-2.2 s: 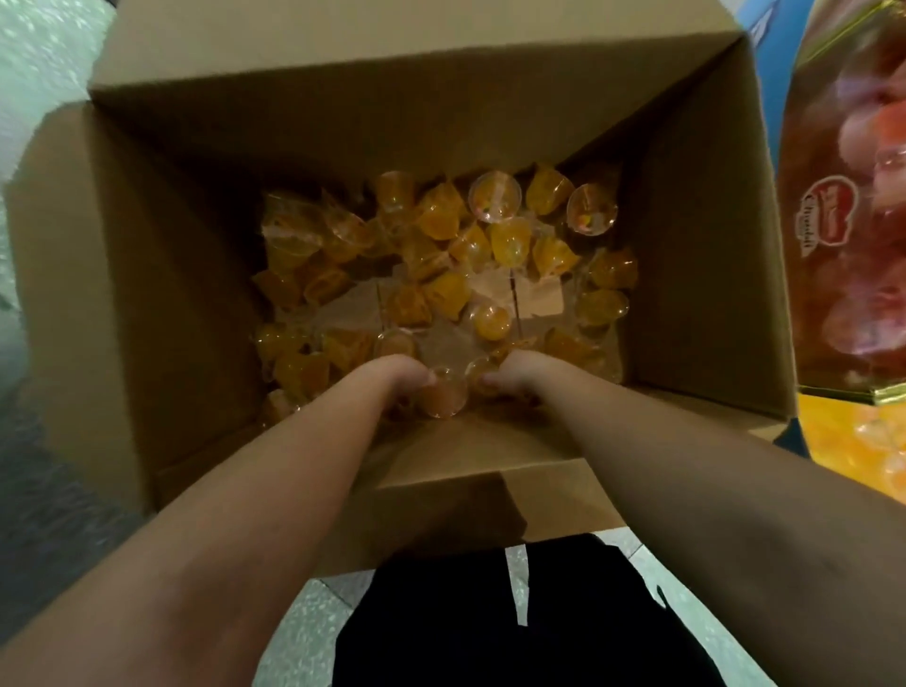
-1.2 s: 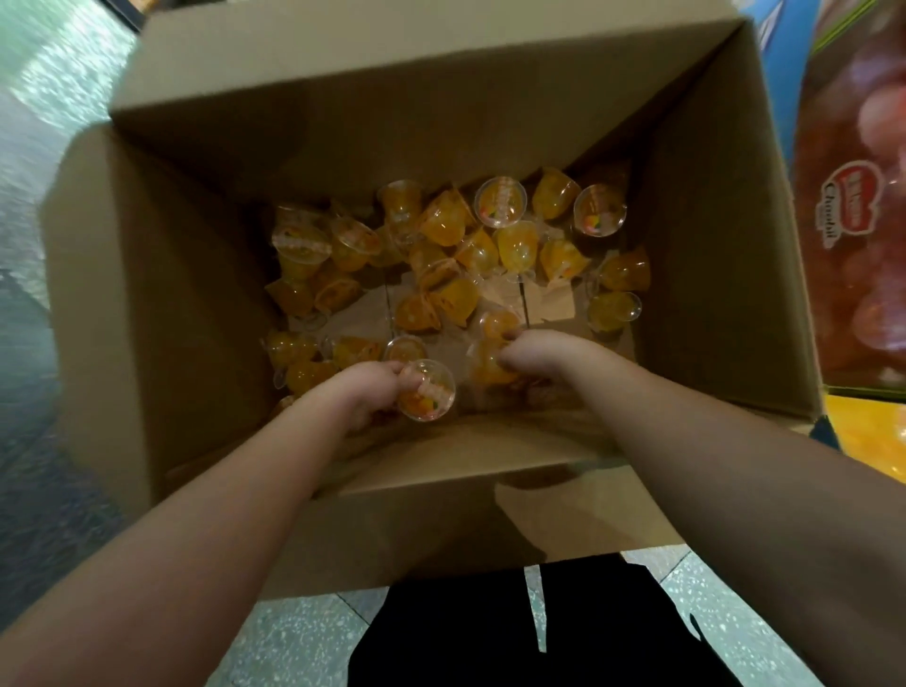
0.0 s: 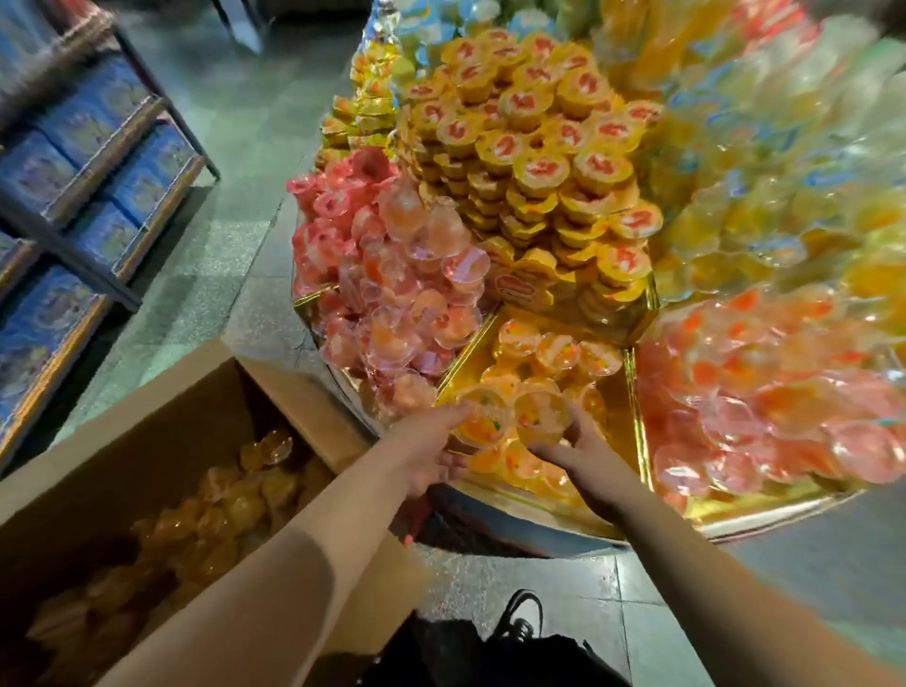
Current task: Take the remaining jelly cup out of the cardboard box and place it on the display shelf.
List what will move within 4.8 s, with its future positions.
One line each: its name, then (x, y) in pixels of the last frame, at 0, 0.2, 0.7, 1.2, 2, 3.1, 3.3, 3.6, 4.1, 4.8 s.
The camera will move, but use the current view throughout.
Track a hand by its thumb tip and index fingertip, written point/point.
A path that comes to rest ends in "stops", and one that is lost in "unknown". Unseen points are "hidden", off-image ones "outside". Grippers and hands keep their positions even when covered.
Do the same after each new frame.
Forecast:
orange jelly cup: (481, 416) (518, 404) (550, 388) stops
orange jelly cup: (542, 414) (591, 411) (605, 391) stops
orange jelly cup: hidden hidden hidden hidden hidden (284, 568) (284, 568) (284, 568) (285, 566) (226, 539)
orange jelly cup: hidden hidden hidden hidden hidden (326, 535) (326, 535) (326, 535) (325, 539) (281, 495)
left hand: (473, 405)/(472, 418) (508, 392)/(501, 405) (547, 384)/(532, 384) (547, 378)/(526, 376) (521, 376)/(514, 388) (156, 613)/(162, 609) (190, 608)/(200, 612) (244, 566)/(256, 572) (274, 541)/(280, 563) (226, 527)/(222, 542)
right hand: (523, 448)/(539, 400) (564, 435)/(595, 406) (576, 404)/(599, 388) (576, 406)/(598, 399) (583, 431)/(610, 432) (283, 521)/(296, 501) (291, 527)/(314, 510) (298, 533)/(320, 517) (298, 532)/(326, 521) (267, 514)/(273, 468)

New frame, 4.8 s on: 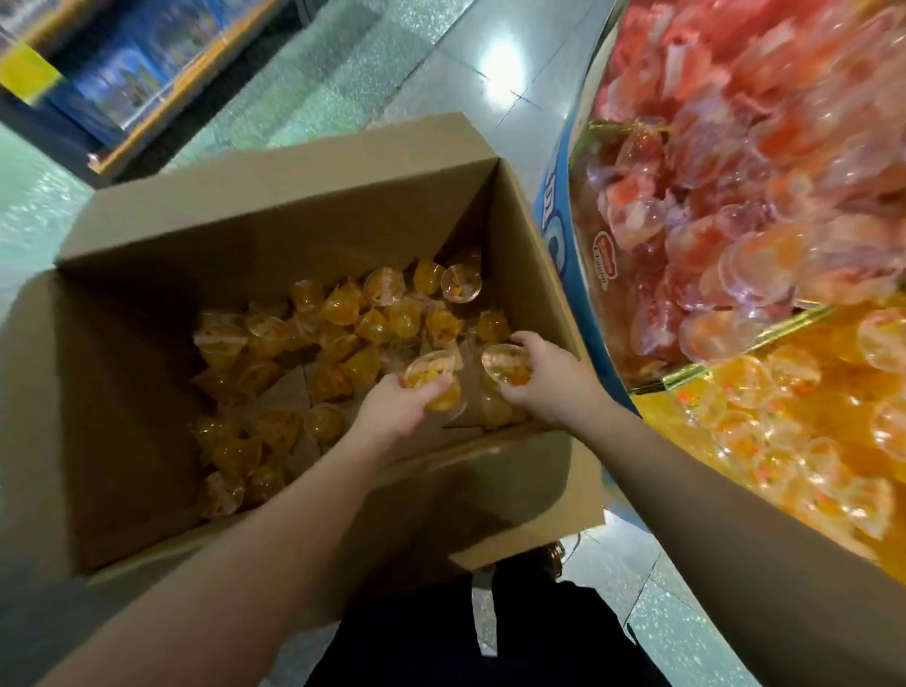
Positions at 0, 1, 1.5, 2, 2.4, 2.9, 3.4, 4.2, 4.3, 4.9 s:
orange jelly cup: (435, 380) (850, 392) (840, 367) (838, 375) (845, 376) (850, 380) stops
orange jelly cup: (507, 365) outside outside (897, 513) (898, 514) (903, 512) outside hidden hidden hidden
left hand: (449, 372)/(417, 373) (905, 430)/(836, 384) (869, 402)/(817, 348) (859, 414)/(820, 342) (862, 415)/(831, 335) (858, 419)/(822, 340) (814, 433)/(787, 400) (333, 409)/(324, 402) (319, 415)/(300, 412) (337, 409)/(330, 421)
right hand: (497, 384)/(510, 331) outside outside (904, 526)/outside (902, 535)/outside outside outside (477, 395)/(484, 379) (477, 398)/(490, 388) (470, 426)/(493, 405)

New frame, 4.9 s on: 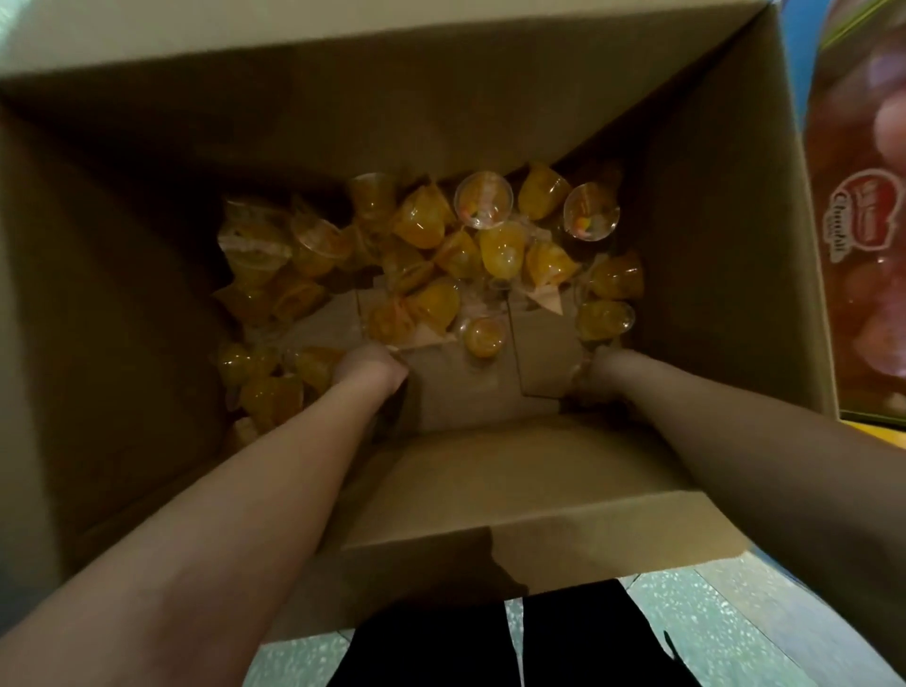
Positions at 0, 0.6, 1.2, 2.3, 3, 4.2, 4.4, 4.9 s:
orange jelly cup: (414, 368) (445, 359) outside outside outside outside outside outside
orange jelly cup: (587, 380) (637, 358) outside outside outside outside outside outside
left hand: (399, 359)/(391, 374) (453, 361)/(411, 327) outside outside outside outside outside outside
right hand: (565, 404)/(588, 377) (618, 354)/(643, 302) outside outside outside outside outside outside

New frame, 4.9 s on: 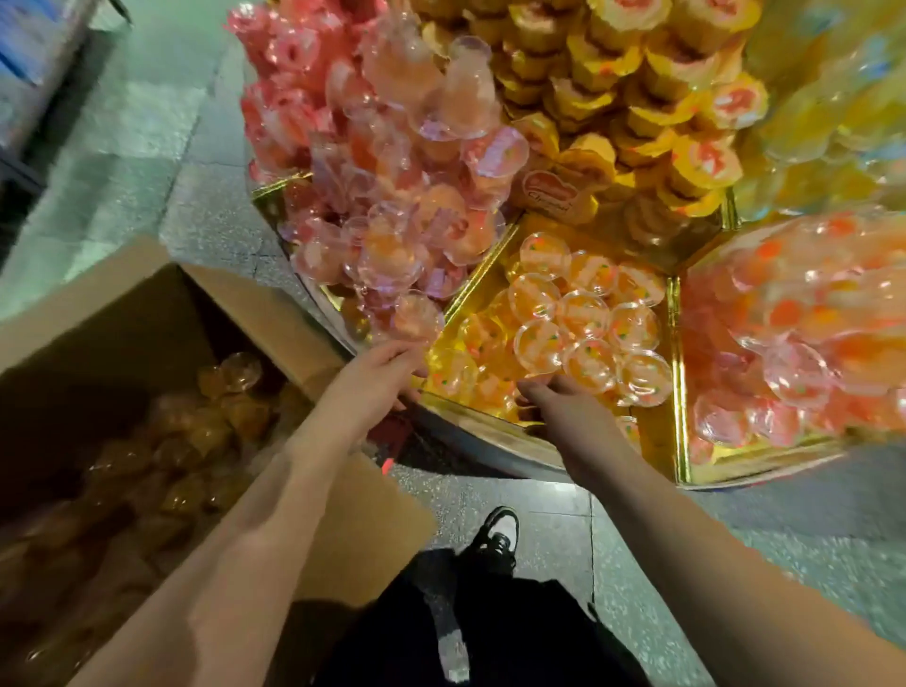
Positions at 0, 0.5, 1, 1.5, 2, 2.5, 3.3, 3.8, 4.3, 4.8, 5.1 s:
orange jelly cup: hidden hidden (104, 618) (104, 618) (121, 604) (73, 546) (440, 367) (479, 332) (477, 333) (484, 327) (484, 327)
orange jelly cup: hidden (231, 494) (231, 494) (229, 502) (247, 511) (187, 464) (562, 419) (650, 446) (648, 433) (642, 431) (653, 430)
left hand: (420, 347)/(431, 357) (56, 539)/(60, 531) (71, 636)/(62, 659) (113, 658)/(98, 649) (119, 614)/(114, 589) (68, 544)/(70, 539) (452, 370)/(432, 352) (492, 330)/(459, 325) (483, 334)/(460, 326) (489, 327)/(466, 323) (490, 327)/(466, 328)
right hand: (517, 380)/(521, 393) (188, 453)/(195, 424) (184, 487)/(234, 461) (200, 502)/(233, 496) (226, 515)/(257, 503) (170, 489)/(194, 435) (540, 453)/(548, 399) (616, 457)/(658, 436) (621, 446)/(662, 436) (610, 444)/(666, 438) (628, 439)/(683, 444)

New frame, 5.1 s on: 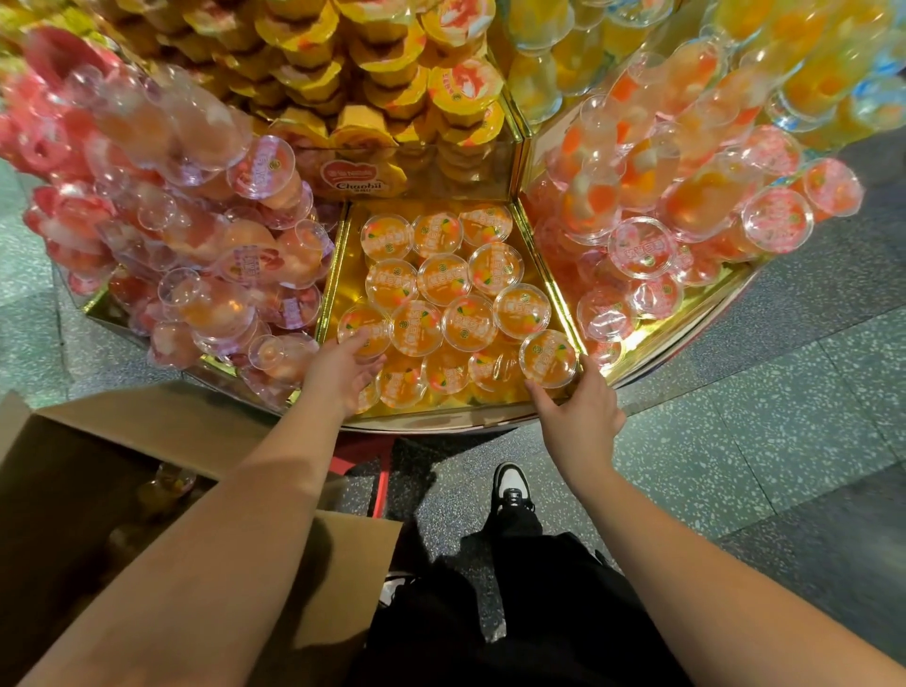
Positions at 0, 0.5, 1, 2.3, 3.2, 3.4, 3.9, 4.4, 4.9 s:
orange jelly cup: hidden hidden hidden outside outside (104, 645) (344, 435) (443, 383) (441, 372)
orange jelly cup: hidden hidden hidden (166, 670) (144, 605) (199, 545) (455, 422) (499, 401) (501, 367)
left hand: (368, 329)/(355, 337) (367, 358)/(357, 355) (146, 542)/(148, 527) outside outside (97, 660)/(100, 634) (336, 441)/(341, 415) (434, 388)/(431, 378) (432, 375)/(420, 374)
right hand: (530, 377)/(586, 355) (545, 392)/(602, 358) (240, 460)/(254, 428) (187, 655)/(141, 664) (112, 649)/(142, 582) (147, 590)/(215, 512) (436, 419)/(451, 413) (495, 375)/(485, 397) (505, 363)/(489, 376)

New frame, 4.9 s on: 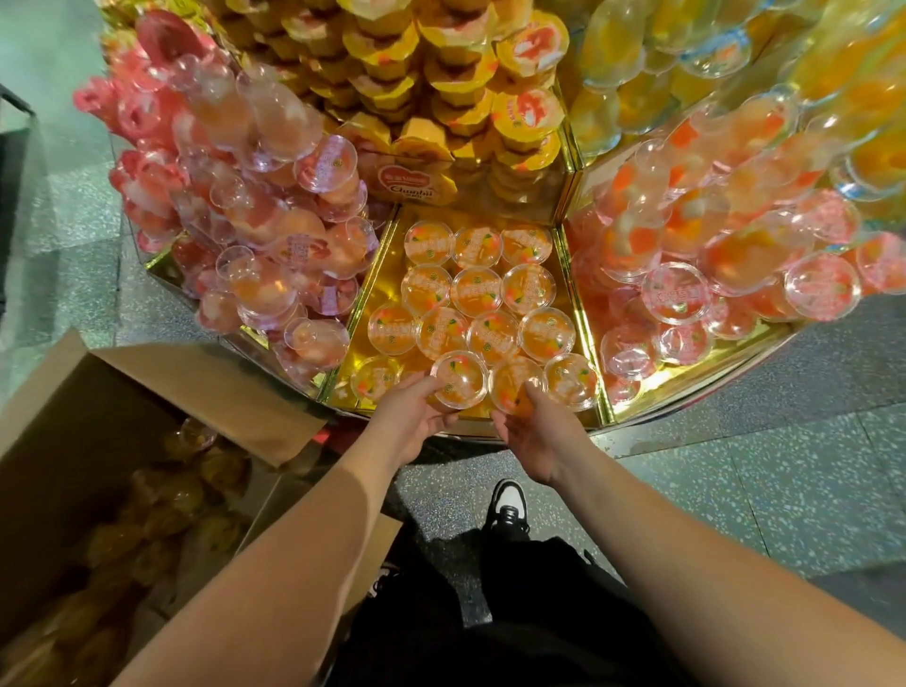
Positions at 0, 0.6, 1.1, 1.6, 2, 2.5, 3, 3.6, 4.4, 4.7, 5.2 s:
orange jelly cup: hidden hidden hidden hidden outside outside outside outside (184, 497) (284, 437) (340, 392)
orange jelly cup: outside outside outside outside outside outside outside (147, 621) (243, 461) (355, 413) (404, 388)
left hand: (450, 381)/(438, 377) (444, 383)/(439, 380) (398, 403)/(400, 394) (127, 528)/(128, 514) outside outside outside outside (204, 484)/(233, 478) (302, 426)/(320, 428) (350, 387)/(360, 394)
right hand: (522, 382)/(504, 391) (527, 396)/(516, 415) (505, 411)/(515, 435) (210, 486)/(240, 450) (108, 605)/(102, 570) outside/(145, 663) outside (136, 641)/(150, 596) (227, 513)/(259, 430) (337, 420)/(364, 386) (405, 389)/(420, 371)

